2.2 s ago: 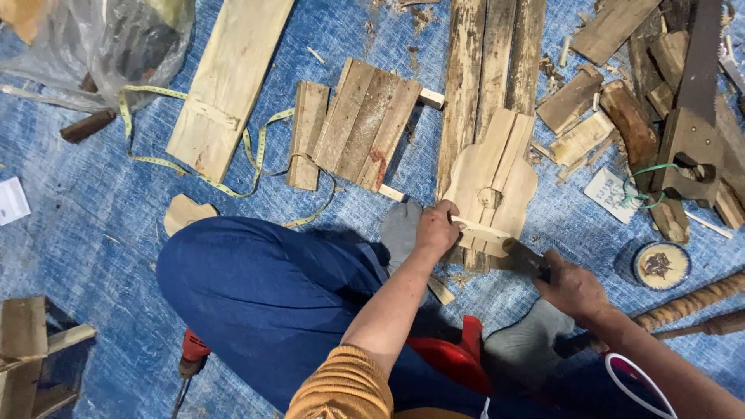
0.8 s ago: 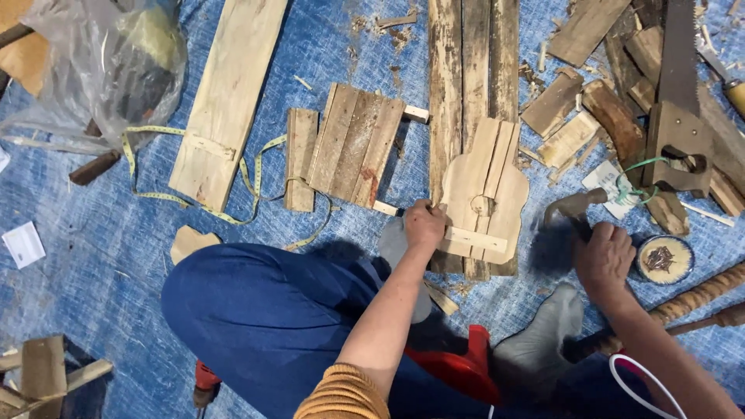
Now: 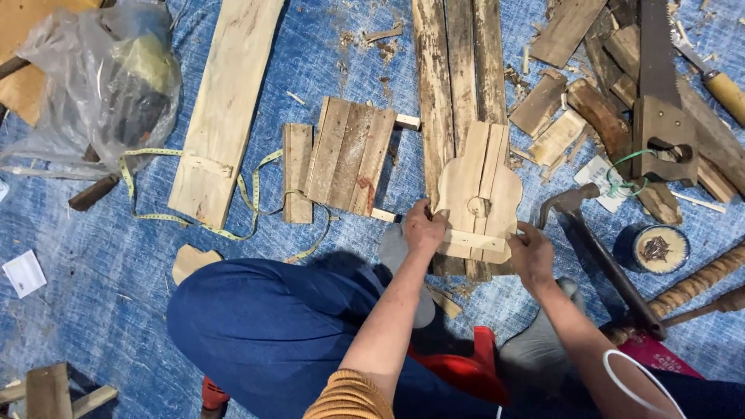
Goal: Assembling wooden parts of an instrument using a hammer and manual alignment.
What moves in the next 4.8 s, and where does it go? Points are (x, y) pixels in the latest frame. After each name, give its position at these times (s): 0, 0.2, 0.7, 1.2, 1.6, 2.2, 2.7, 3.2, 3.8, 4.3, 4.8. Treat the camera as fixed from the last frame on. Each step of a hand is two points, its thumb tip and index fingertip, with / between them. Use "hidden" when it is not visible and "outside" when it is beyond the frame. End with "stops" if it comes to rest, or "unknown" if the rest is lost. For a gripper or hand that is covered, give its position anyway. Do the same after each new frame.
left hand: (439, 212)/(426, 202) (442, 215)/(428, 203) (438, 224)/(429, 210) (447, 227)/(427, 205) (451, 228)/(430, 207) (450, 231)/(431, 206) (444, 223)/(434, 207) (450, 218)/(440, 206) (442, 217)/(432, 204) (439, 205)/(429, 211) (447, 207)/(431, 209)
right hand: (509, 236)/(515, 226) (502, 235)/(510, 224) (504, 230)/(508, 213) (505, 224)/(509, 208) (505, 222)/(512, 206) (507, 224)/(513, 210) (503, 225)/(512, 211) (507, 222)/(516, 207) (512, 227)/(519, 213) (501, 284)/(518, 284) (487, 276)/(506, 284)

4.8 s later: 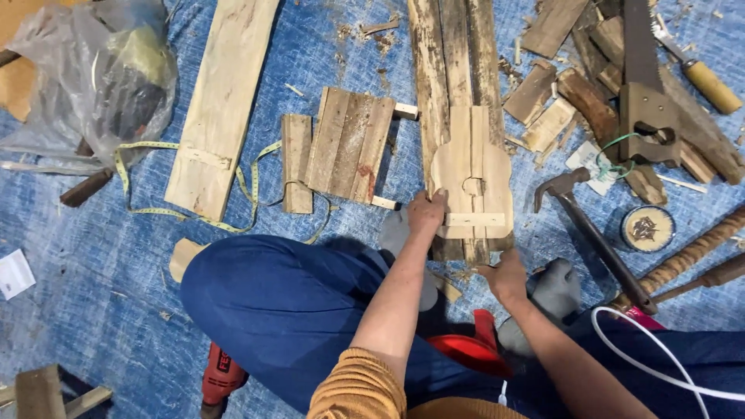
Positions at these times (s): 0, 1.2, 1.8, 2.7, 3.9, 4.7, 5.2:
large guitar-shaped slatted wooden panel with nailed cross strip: (473, 180) (469, 172) (470, 172) (472, 174) (343, 118) (340, 153) (338, 145)
left hand: (441, 189)/(426, 195) (436, 197)/(428, 194) (438, 192)/(427, 195) (451, 202)/(445, 203) (325, 159)/(322, 155) (327, 203)/(314, 194) (327, 198)/(314, 190)
right hand: (481, 255)/(500, 262) (498, 221)/(505, 211) (496, 213)/(511, 203) (491, 224)/(499, 216) (383, 186)/(393, 162) (372, 189)/(382, 180) (369, 179)/(376, 170)

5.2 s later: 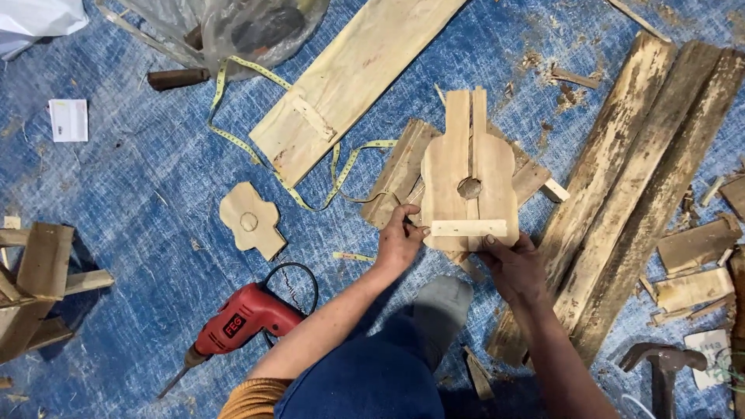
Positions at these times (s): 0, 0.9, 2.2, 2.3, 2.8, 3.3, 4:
large guitar-shaped slatted wooden panel with nailed cross strip: (469, 180) (463, 177) (456, 169) stops
left hand: (427, 229)/(416, 212) (423, 226)/(412, 208) (441, 244)/(433, 207) (441, 245)/(433, 208) (440, 245)/(433, 204) (424, 163)/(405, 133) (427, 161)/(417, 130)
right hand: (488, 237)/(497, 228) (483, 229)/(509, 208) (479, 220)/(511, 188) (479, 220)/(512, 187) (480, 220)/(511, 186) (479, 220)/(511, 187) (470, 218)/(505, 182)

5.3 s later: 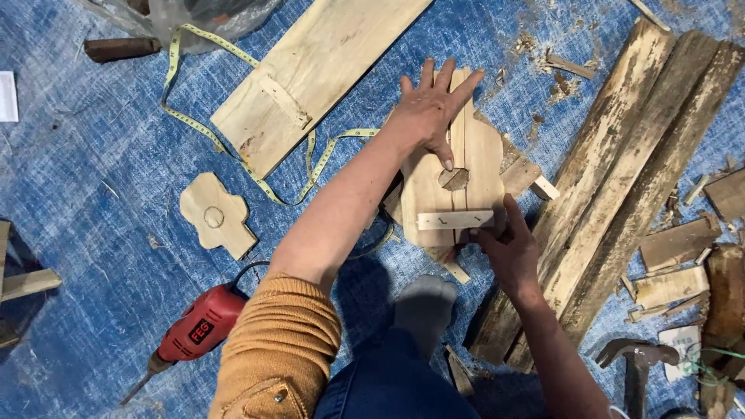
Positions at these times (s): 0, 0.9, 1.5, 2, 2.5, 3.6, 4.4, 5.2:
left hand: (447, 169)/(481, 72) (454, 174)/(486, 80) (457, 148)/(455, 126) (439, 212)/(439, 202) (442, 214)/(439, 203) (438, 212)/(438, 195) (441, 210)/(421, 170) (429, 237)/(424, 171)
right hand: (480, 237)/(503, 195) (479, 235)/(504, 194) (475, 225)/(514, 192) (488, 214)/(485, 195) (468, 219)/(463, 201) (460, 217)/(463, 199) (455, 231)/(458, 198) (459, 230)/(459, 198)

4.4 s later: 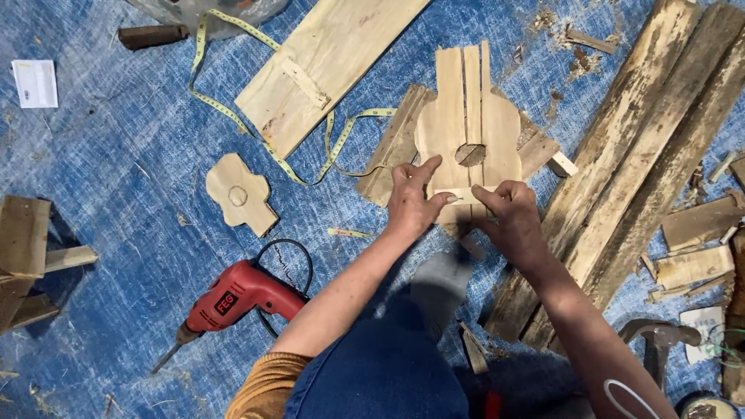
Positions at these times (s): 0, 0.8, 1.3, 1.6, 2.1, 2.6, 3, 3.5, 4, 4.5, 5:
large guitar-shaped slatted wooden panel with nailed cross strip: (469, 145) (471, 145) (472, 145) (472, 146) (476, 150) (473, 153) (477, 164) (477, 157) stops
left hand: (455, 199)/(436, 159) (442, 226)/(439, 160) (439, 219)/(446, 176) (463, 138)/(450, 92) (458, 144)/(451, 99) (444, 225)/(405, 180) (447, 245)/(410, 190) (448, 237)/(415, 179) (448, 236)/(415, 180) (440, 237)/(421, 174) (460, 90)/(449, 67)
right hand: (469, 220)/(473, 187) (472, 220)/(473, 188) (471, 219)/(472, 186) (472, 216)/(471, 188) (473, 212)/(472, 183) (517, 150)/(518, 129) (536, 87)/(518, 41) (519, 88)/(501, 48) (520, 93)/(506, 53) (520, 86)/(513, 47) (504, 93)/(514, 73)

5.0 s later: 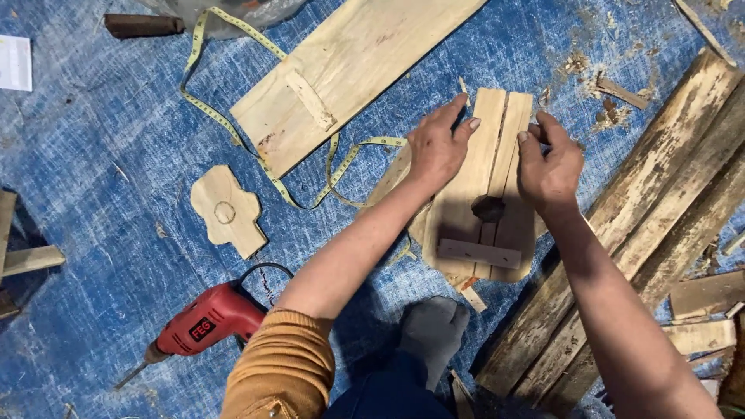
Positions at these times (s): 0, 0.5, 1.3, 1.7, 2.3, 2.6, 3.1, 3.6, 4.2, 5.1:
left hand: (475, 123)/(464, 97) (489, 144)/(475, 107) (493, 145)/(479, 106) (470, 195)/(469, 193) (445, 252)/(444, 236) (442, 247)/(439, 238) (444, 246)/(439, 234) (447, 246)/(443, 232) (450, 245)/(445, 232) (447, 243)/(438, 230)
right hand: (524, 133)/(536, 112) (512, 133)/(528, 112) (515, 133)/(535, 111) (574, 191)/(587, 166) (607, 391)/(617, 370) (591, 399)/(596, 377) (518, 328)/(526, 311) (504, 265)/(521, 246) (504, 263)/(521, 246) (530, 298)/(549, 278)

